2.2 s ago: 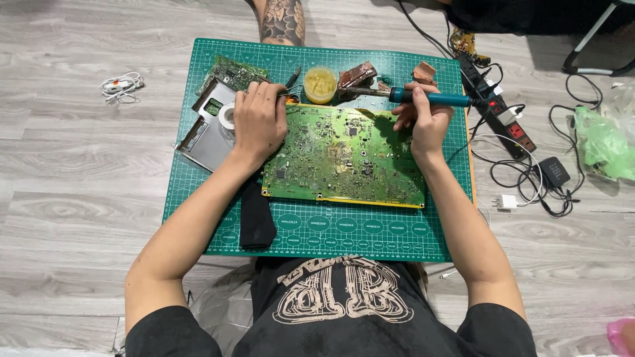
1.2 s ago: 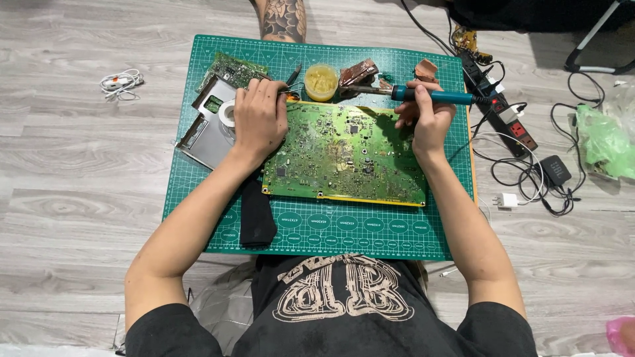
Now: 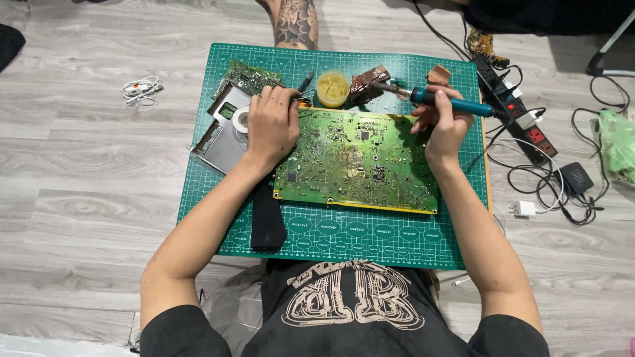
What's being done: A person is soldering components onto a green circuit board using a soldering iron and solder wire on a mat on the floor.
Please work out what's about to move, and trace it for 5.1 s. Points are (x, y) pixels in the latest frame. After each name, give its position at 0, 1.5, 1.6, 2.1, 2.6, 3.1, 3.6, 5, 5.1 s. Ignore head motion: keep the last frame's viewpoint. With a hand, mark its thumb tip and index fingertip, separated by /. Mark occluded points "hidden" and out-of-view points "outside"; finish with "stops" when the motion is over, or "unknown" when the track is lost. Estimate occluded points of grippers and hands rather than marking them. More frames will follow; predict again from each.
teal soldering iron: (426, 97) (412, 111) (412, 110) (411, 111) (409, 111) stops
black curved tweezers: (297, 96) (314, 113) stops
left hand: (299, 100)/(299, 96) (314, 114)/(316, 112) stops
right hand: (442, 92)/(431, 88) (426, 99)/(412, 102) (427, 99)/(413, 101) (425, 99)/(411, 102) (422, 99)/(409, 101) stops

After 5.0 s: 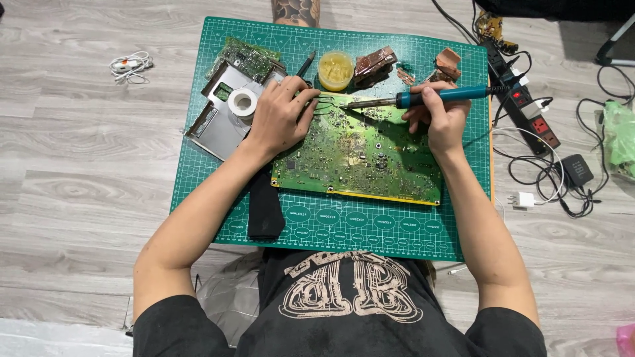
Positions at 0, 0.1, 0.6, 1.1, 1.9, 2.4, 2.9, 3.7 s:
teal soldering iron: (414, 99) (413, 98) (413, 97) (420, 95) (476, 86) (487, 86) (488, 86) (478, 90)
black curved tweezers: (316, 97) (316, 97) (315, 96) (310, 92) (301, 80) (294, 77) (294, 77) (294, 70)
left hand: (316, 95)/(319, 92) (315, 95)/(318, 92) (316, 93)/(317, 91) (311, 89)/(311, 86) (294, 80)/(297, 79) (295, 81)/(291, 87) (293, 79)/(289, 89) (291, 77)/(289, 78)
right hand: (429, 88)/(415, 87) (428, 88)/(413, 87) (429, 87)/(413, 87) (439, 83)/(423, 84) (503, 73)/(481, 81) (519, 74)/(497, 84) (519, 74)/(497, 83) (508, 73)/(490, 86)

